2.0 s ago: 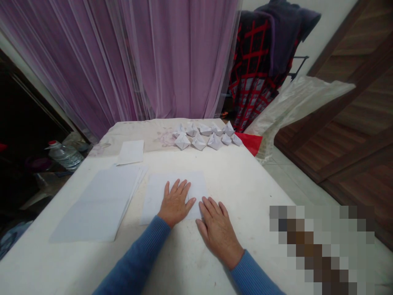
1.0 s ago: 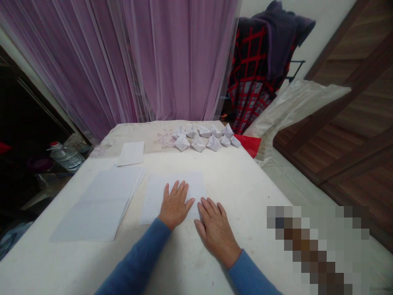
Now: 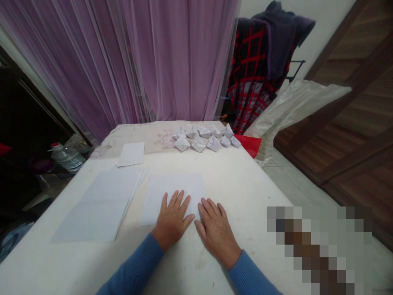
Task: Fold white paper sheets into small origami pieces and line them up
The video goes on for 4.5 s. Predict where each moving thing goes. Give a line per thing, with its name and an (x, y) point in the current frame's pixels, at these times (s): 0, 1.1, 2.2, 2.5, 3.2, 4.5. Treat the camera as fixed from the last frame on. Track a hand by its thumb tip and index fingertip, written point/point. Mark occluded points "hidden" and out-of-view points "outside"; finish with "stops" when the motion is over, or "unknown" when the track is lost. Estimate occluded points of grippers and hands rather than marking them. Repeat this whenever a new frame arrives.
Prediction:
folded white paper triangle: (185, 197) (187, 200) (185, 189) (186, 189) (186, 186) (185, 184)
left hand: (193, 215)/(191, 198) (173, 199)/(171, 196) (178, 194)/(182, 188) (182, 199)/(186, 191) (184, 199)/(186, 191) (171, 189)/(169, 192)
right hand: (198, 219)/(197, 205) (202, 194)/(203, 194) (195, 185)/(192, 178) (195, 187)/(190, 187) (192, 200)/(189, 192) (198, 183)/(203, 189)

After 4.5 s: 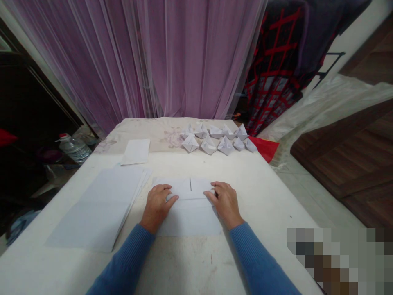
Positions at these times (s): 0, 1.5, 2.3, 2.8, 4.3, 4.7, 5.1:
left hand: (176, 195)/(173, 197) (176, 195)/(172, 197) (170, 193)/(170, 188) (200, 220)/(200, 199) (166, 203)/(166, 202) (182, 195)/(178, 187) (181, 193)/(178, 185)
right hand: (206, 190)/(211, 197) (185, 217)/(183, 200) (204, 208)/(211, 193) (204, 209)/(211, 192) (207, 204)/(211, 190) (218, 198)/(217, 186) (217, 198)/(218, 185)

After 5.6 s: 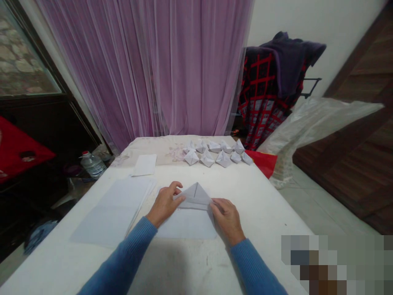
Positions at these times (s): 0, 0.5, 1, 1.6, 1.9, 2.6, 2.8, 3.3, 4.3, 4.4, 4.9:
folded white paper triangle: (196, 197) (188, 206) (190, 209) (184, 201) (183, 198) (193, 205) (193, 204) (192, 201) (189, 199) stops
left hand: (182, 197)/(182, 189) (176, 206)/(175, 190) (179, 212)/(185, 211) (171, 221)/(172, 203) (173, 215)/(175, 200) (183, 214)/(186, 204) (183, 213)/(187, 207) (180, 209)/(183, 207) (173, 201)/(168, 206) stops
right hand: (212, 203)/(210, 199) (199, 216)/(193, 210) (198, 215)/(192, 208) (205, 208)/(196, 195) (200, 199)/(190, 185) (207, 217)/(202, 205) (204, 216)/(201, 205) (205, 211)/(201, 206) (208, 201)/(212, 207) stops

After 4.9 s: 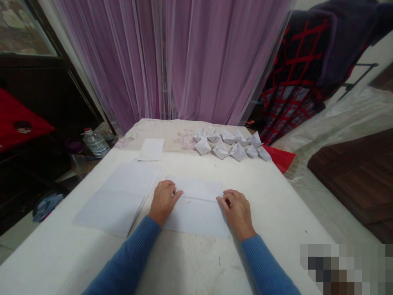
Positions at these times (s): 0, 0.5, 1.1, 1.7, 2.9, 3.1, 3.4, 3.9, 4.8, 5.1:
left hand: (181, 192)/(176, 196) (180, 192)/(176, 196) (179, 192)/(176, 192) (187, 197)/(197, 195) (172, 195)/(183, 192) (167, 196)/(179, 193) (166, 198)/(179, 194) (164, 198)/(176, 193) (182, 198)/(183, 185) (183, 197)/(180, 187)
right hand: (219, 197)/(223, 203) (219, 198)/(223, 203) (220, 197)/(222, 200) (215, 200)/(209, 198) (220, 211)/(215, 208) (222, 212)/(217, 208) (200, 209)/(200, 195) (202, 211)/(205, 196) (223, 214)/(224, 198) (224, 215)/(224, 199)

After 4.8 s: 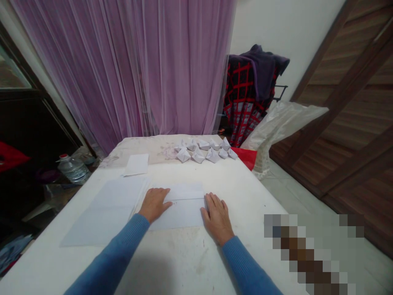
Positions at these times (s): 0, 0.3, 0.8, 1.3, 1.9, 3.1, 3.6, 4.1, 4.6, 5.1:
folded white paper triangle: (185, 193) (185, 193) (186, 192) (184, 191) (182, 190) (192, 200) (191, 198) (189, 191) (184, 194) (186, 193)
left hand: (170, 202)/(170, 191) (171, 201)/(168, 193) (172, 200)/(170, 190) (170, 199)/(169, 190) (169, 198)/(166, 193) (179, 201)/(181, 187) (182, 200)/(183, 185) (183, 197)/(182, 183) (168, 190)/(176, 184) (187, 205)/(188, 197)
right hand: (206, 208)/(206, 195) (206, 209)/(206, 196) (207, 209)/(205, 198) (200, 200)/(198, 195) (201, 198)/(198, 190) (209, 194)/(203, 188) (203, 197)/(200, 190) (200, 204)/(197, 183) (199, 199)/(196, 187) (200, 200)/(196, 195)

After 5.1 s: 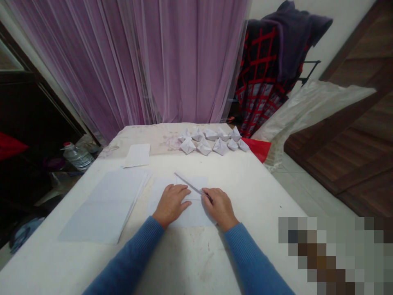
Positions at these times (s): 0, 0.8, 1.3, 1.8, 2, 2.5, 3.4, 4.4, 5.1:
left hand: (190, 202)/(191, 193) (199, 206)/(203, 200) (200, 202)/(200, 202) (200, 201)/(200, 201) (199, 200)/(199, 201) (199, 199)/(199, 200) (199, 198)/(200, 197) (198, 199)/(204, 193) (199, 198)/(205, 191)
right hand: (204, 196)/(201, 191) (211, 198)/(202, 196) (213, 199)/(203, 196) (208, 204)/(205, 201) (207, 201)/(205, 201) (208, 200)/(204, 197) (210, 198)/(206, 192) (210, 196)/(207, 196) (210, 196)/(210, 197)

